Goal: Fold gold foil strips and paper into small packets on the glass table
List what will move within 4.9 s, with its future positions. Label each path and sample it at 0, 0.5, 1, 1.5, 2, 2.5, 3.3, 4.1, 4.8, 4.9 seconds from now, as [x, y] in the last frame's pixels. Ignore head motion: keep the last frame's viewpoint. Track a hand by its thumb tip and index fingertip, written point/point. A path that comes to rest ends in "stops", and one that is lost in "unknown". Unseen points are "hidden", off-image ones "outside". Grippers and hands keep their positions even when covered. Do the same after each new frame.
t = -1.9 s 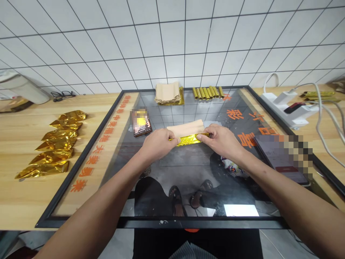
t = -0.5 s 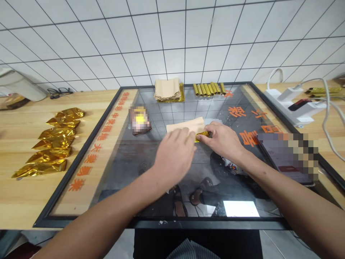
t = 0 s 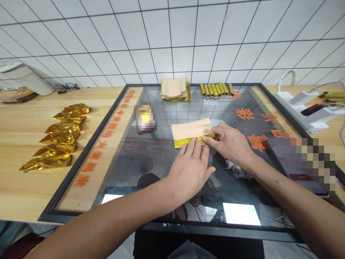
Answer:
left hand: [213, 166]/[205, 146] [213, 167]/[207, 148] [212, 166]/[207, 148] [213, 166]/[209, 150] [213, 167]/[210, 149] [212, 166]/[210, 149] [205, 173]/[204, 151] [181, 174]/[183, 154] [198, 162]/[194, 143] [198, 162]/[195, 143]
right hand: [206, 137]/[208, 137] [206, 137]/[210, 139] [208, 136]/[212, 139] [214, 134]/[219, 138] [211, 138]/[219, 133] [219, 130]/[219, 132] [213, 148]/[203, 143] [212, 149]/[201, 143] [207, 150]/[197, 141] [207, 150]/[197, 141]

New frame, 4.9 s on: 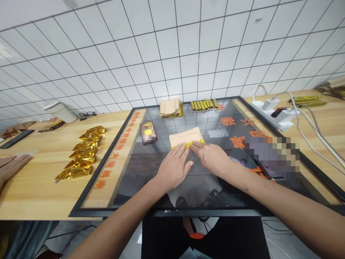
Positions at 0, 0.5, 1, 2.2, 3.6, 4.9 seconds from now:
left hand: [192, 163]/[189, 148] [193, 161]/[191, 149] [191, 159]/[192, 145] [190, 159]/[188, 144] [178, 164]/[178, 154] [195, 167]/[195, 151]
right hand: [198, 152]/[191, 146] [205, 151]/[197, 145] [187, 158]/[186, 144] [187, 157]/[187, 144] [196, 156]/[193, 145] [191, 159]/[189, 140]

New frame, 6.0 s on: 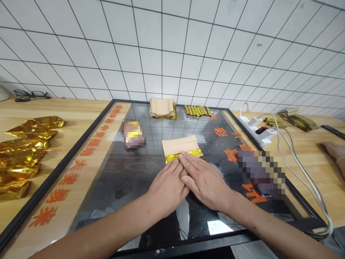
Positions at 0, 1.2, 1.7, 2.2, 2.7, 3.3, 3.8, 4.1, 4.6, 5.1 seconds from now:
left hand: [192, 180]/[193, 160] [192, 178]/[190, 158] [191, 178]/[186, 160] [186, 178]/[180, 162] [172, 175]/[173, 166] [168, 179]/[170, 168] [169, 174]/[167, 172] [184, 168]/[184, 155] [186, 179]/[185, 160] [187, 178]/[186, 159]
right hand: [184, 177]/[180, 157] [190, 169]/[188, 154] [191, 168]/[189, 154] [191, 168]/[190, 154] [191, 168]/[190, 154] [192, 169]/[190, 154] [192, 169]/[190, 155] [191, 169]/[190, 154] [195, 165]/[194, 152] [189, 169]/[186, 154]

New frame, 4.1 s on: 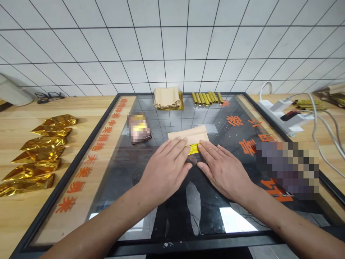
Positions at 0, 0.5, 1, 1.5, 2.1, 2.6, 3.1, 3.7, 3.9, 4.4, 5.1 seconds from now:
left hand: [191, 163]/[190, 148] [194, 172]/[192, 152] [194, 171]/[193, 152] [176, 154]/[187, 159] [199, 169]/[198, 157] [179, 156]/[180, 161] [189, 161]/[185, 156] [175, 155]/[176, 158] [178, 154]/[177, 158] [176, 148]/[175, 153] [174, 149]/[171, 156]
right hand: [199, 163]/[198, 147] [204, 159]/[202, 145] [197, 163]/[194, 147] [209, 137]/[208, 125] [209, 141]/[204, 131] [203, 151]/[196, 140] [200, 147]/[192, 145] [207, 148]/[203, 151] [205, 148]/[205, 156] [204, 143]/[205, 151] [202, 139]/[207, 145]

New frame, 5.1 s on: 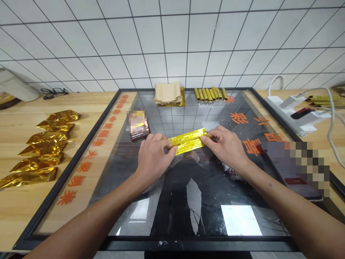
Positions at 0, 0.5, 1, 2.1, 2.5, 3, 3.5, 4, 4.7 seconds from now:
paper-backed gold foil sheet: [188, 142] [189, 142] [192, 148] [193, 149] [192, 149] [193, 148] [192, 149] [193, 142] [189, 146]
left hand: [173, 147]/[170, 153] [173, 149]/[170, 153] [177, 153]/[173, 159] [179, 154]/[174, 159] [174, 153]/[172, 152] [179, 156]/[186, 153] [182, 161]/[188, 153] [189, 165]/[190, 148] [187, 174]/[186, 153]
right hand: [203, 137]/[209, 144] [204, 140]/[209, 143] [206, 143]/[211, 147] [206, 145]/[211, 150] [206, 145]/[212, 149] [208, 145]/[211, 146] [211, 140]/[207, 139] [184, 168]/[184, 145] [193, 157]/[194, 138]

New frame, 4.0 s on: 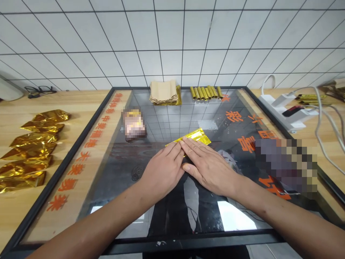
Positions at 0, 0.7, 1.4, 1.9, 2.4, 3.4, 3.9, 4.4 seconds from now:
paper-backed gold foil sheet: [190, 141] [186, 145] [185, 146] [190, 143] [188, 142] [192, 140] [189, 143] [188, 142]
left hand: [187, 164]/[187, 147] [184, 173]/[183, 152] [174, 181]/[175, 160] [195, 160]/[195, 145] [194, 171]/[193, 147] stops
right hand: [181, 168]/[181, 144] [190, 156]/[190, 137] [190, 155]/[189, 137] [192, 154]/[188, 138] [191, 154]/[189, 138] [184, 172]/[186, 145] [197, 160]/[196, 139] [183, 156]/[181, 136]

